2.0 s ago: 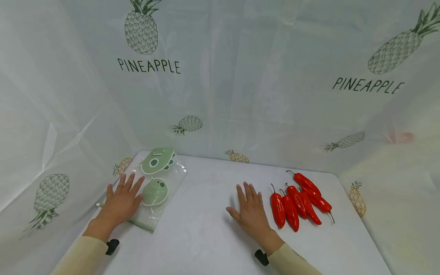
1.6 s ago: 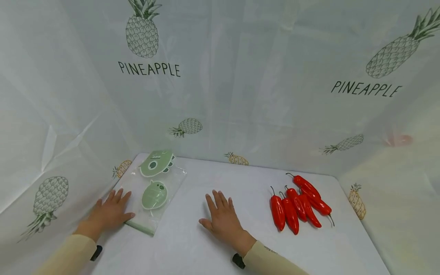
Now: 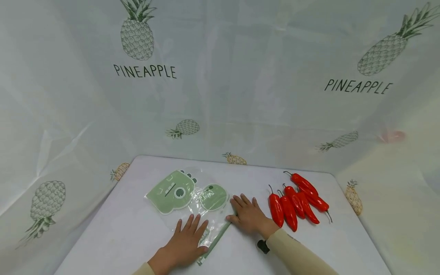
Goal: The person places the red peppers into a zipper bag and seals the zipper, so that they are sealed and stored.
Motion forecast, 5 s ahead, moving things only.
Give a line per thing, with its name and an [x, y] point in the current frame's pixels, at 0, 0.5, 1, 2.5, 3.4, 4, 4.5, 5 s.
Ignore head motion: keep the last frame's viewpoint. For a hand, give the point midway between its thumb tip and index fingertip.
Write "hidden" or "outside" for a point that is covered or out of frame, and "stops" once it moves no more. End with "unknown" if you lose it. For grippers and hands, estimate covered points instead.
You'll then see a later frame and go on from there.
red pepper: [276, 209] [276, 209] [276, 209] [277, 208] [268, 206] [264, 207] [261, 204] [254, 203]
left hand: [208, 240] [215, 239] [219, 232] [226, 209] [221, 209] [220, 204] [221, 200] [221, 199]
right hand: [230, 212] [229, 207] [235, 202] [278, 199] [271, 199] [266, 199] [264, 196] [256, 194]

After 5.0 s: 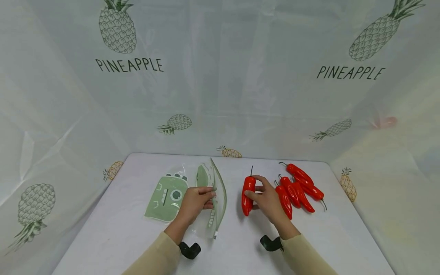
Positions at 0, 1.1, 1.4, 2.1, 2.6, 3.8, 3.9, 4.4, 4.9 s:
clear zipper bag with green dinosaur print: [190, 199] [192, 199] [193, 197] [195, 195] [195, 202] [200, 198] stops
red pepper: [248, 196] [225, 196] [227, 198] [229, 197] [219, 190] [226, 189] [224, 189] [208, 212] [207, 213]
right hand: [251, 186] [227, 185] [227, 188] [229, 187] [219, 183] [226, 181] [226, 181] [226, 182] [235, 180]

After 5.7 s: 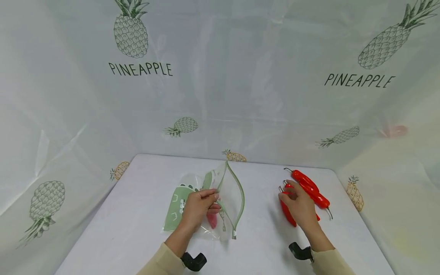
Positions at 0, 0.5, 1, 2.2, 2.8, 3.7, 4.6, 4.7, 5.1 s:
red pepper: [287, 209] [287, 209] [288, 208] [277, 205] [272, 198] [260, 190] [244, 200] [242, 201] [238, 203]
right hand: [286, 190] [298, 196] [297, 198] [279, 197] [275, 192] [263, 182] [243, 191] [241, 192] [236, 194]

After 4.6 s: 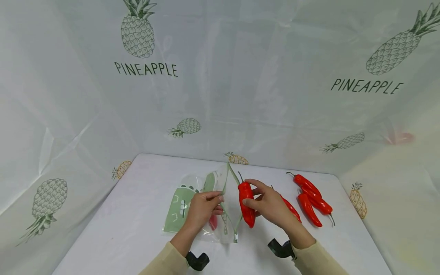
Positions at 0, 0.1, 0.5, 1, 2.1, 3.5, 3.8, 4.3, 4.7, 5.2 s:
clear zipper bag with green dinosaur print: [205, 205] [205, 205] [205, 205] [211, 209] [212, 207] stops
red pepper: [247, 204] [245, 205] [241, 207] [240, 203] [228, 217] stops
left hand: [224, 198] [224, 197] [226, 198] [232, 202] [228, 196] [228, 197] [229, 196] stops
right hand: [245, 194] [244, 196] [238, 197] [237, 193] [237, 192] [245, 191] [249, 192] [256, 191] [275, 192] [290, 195]

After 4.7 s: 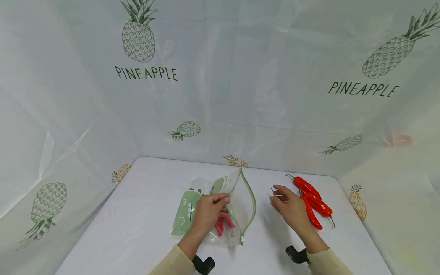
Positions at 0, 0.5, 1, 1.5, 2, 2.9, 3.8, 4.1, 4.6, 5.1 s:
red pepper: [288, 211] [288, 211] [288, 211] [286, 209] [285, 211] [281, 210] [278, 208] [275, 207] [267, 202] [254, 199]
right hand: [275, 194] [289, 198] [289, 200] [287, 202] [288, 204] [282, 202] [278, 197] [276, 195] [272, 189] [259, 188]

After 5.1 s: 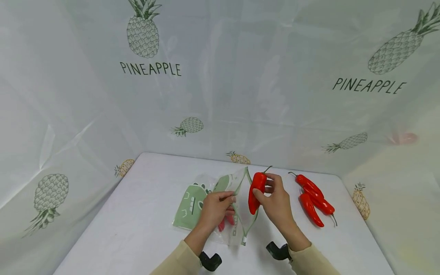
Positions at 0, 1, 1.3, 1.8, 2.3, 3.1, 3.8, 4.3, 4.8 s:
red pepper: [256, 192] [241, 204] [241, 204] [241, 203] [233, 208] stops
left hand: [237, 198] [233, 193] [230, 193] [229, 193] [229, 194] stops
right hand: [262, 185] [241, 197] [241, 197] [243, 196] [243, 195] [264, 190] [290, 191] [312, 197] [318, 203]

